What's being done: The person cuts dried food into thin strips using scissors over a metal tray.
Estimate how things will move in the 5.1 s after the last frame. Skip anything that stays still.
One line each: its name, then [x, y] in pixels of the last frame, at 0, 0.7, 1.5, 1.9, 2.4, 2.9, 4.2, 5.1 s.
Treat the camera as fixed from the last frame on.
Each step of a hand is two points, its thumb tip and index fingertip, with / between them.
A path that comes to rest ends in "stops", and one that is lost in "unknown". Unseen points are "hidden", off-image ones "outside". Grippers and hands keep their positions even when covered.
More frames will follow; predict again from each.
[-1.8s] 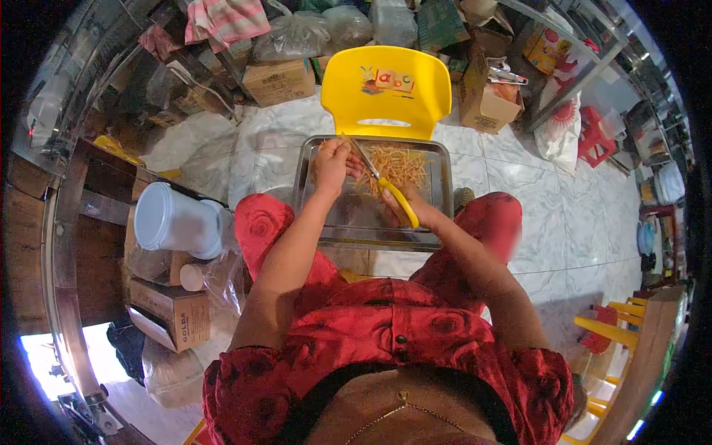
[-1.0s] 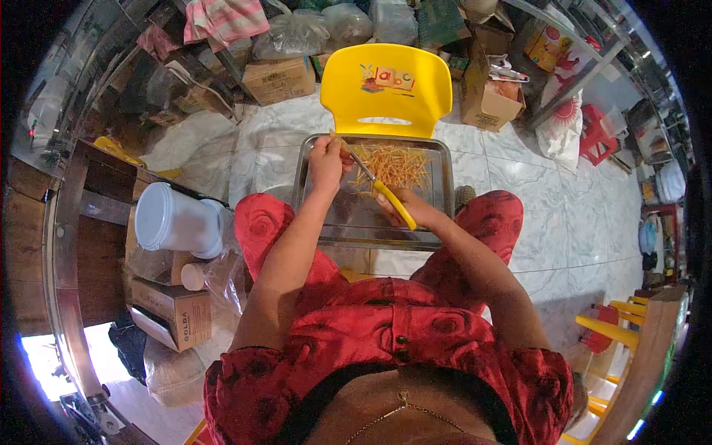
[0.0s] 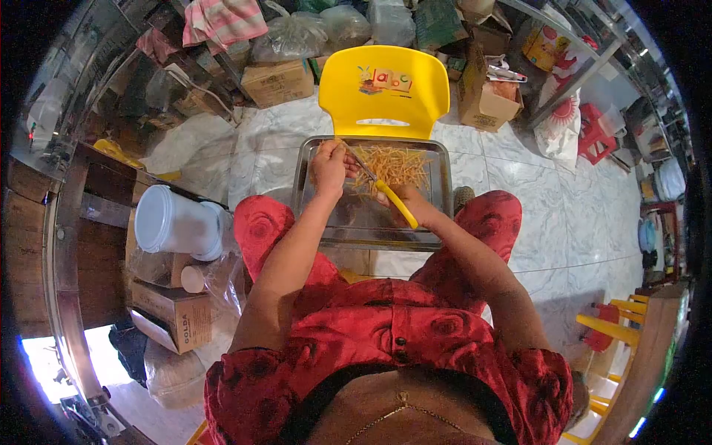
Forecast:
orange piece of dried food: [345, 154] [345, 153] [347, 153] [347, 154] [351, 161] [355, 167] [356, 160] [357, 161]
left hand: [341, 146]/[345, 146] [341, 146]/[346, 147] [346, 150]/[347, 144] [345, 150]/[348, 146] [348, 154]/[351, 156] [350, 160]/[352, 160] stops

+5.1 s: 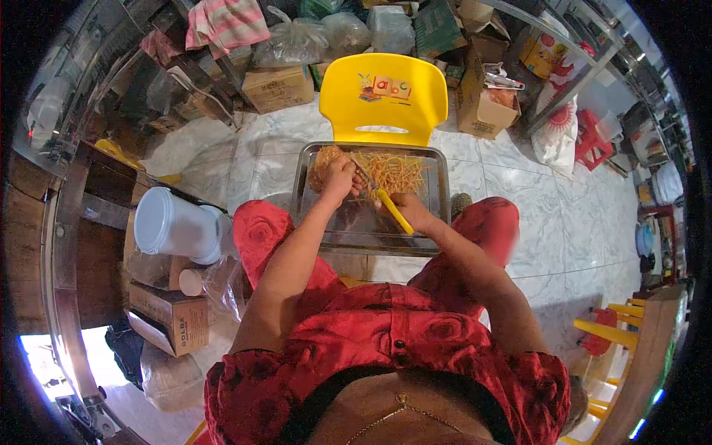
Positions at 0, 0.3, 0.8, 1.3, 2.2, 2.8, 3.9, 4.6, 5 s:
orange piece of dried food: [356, 167] [357, 168] [357, 170] [359, 181] [358, 176] [358, 175] [358, 168] stops
right hand: [376, 206]/[386, 208] [377, 208]/[387, 210] [376, 208]/[389, 215] [378, 214]/[395, 214] [377, 213]/[392, 216] [379, 211]/[392, 210] [382, 206]/[392, 203] [376, 205]/[391, 194] [377, 205]/[392, 192]

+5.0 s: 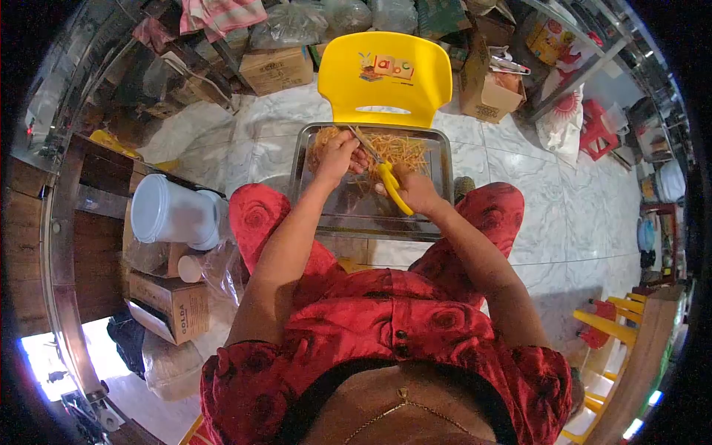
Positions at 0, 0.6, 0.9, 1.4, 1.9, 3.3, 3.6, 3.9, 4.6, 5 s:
orange piece of dried food: [358, 145] [348, 133] [349, 133] [352, 136] [355, 138] [354, 141] [353, 139] [351, 139] [349, 143] [350, 147]
left hand: [355, 140]/[362, 144] [342, 129]/[349, 131] [341, 130]/[348, 132] [343, 132]/[350, 129] [348, 132]/[353, 137] [352, 135]/[355, 138] [347, 131]/[353, 133] [347, 131]/[353, 136] stops
right hand: [377, 188]/[393, 174] [381, 181]/[381, 188] [384, 178]/[382, 185] [383, 181]/[384, 185] [380, 181]/[380, 182] [381, 181]/[385, 186] [385, 177]/[384, 182] [383, 179]/[382, 187] [380, 183]/[383, 194] [378, 187]/[386, 197]

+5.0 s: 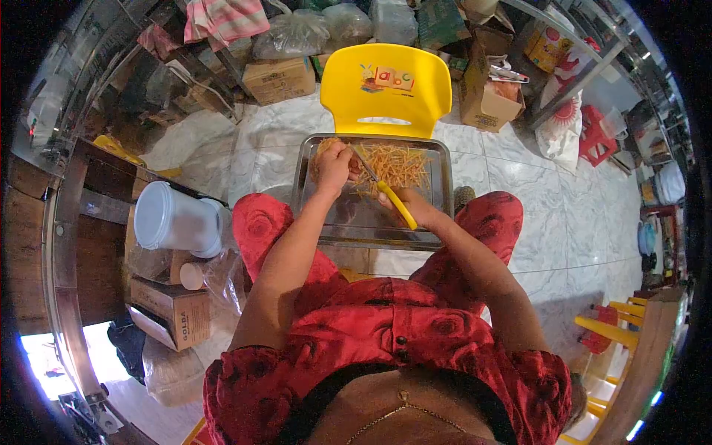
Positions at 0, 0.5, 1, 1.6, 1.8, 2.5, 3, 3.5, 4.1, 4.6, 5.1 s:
yellow-handled scissors: [382, 186] [382, 188] [383, 189] [382, 188] [383, 188] [383, 187] [384, 183] [386, 177] [389, 175] [424, 169] [423, 157]
left hand: [348, 148]/[353, 153] [350, 152]/[355, 155] [350, 154]/[355, 156] [354, 155]/[359, 157] [354, 154]/[359, 156] [357, 156]/[362, 158] [355, 152]/[360, 154] [347, 147]/[349, 146] [351, 147]/[352, 149] [345, 156]/[344, 153] [389, 199]/[389, 180]
right hand: [379, 198]/[387, 208] [377, 203]/[387, 204] [378, 202]/[388, 201] [377, 202]/[386, 202] [378, 201]/[387, 201] [379, 201]/[385, 200] [382, 195]/[389, 193] [383, 190]/[384, 193] [389, 187]/[389, 191] [427, 175]/[413, 189] [422, 160]/[414, 174]

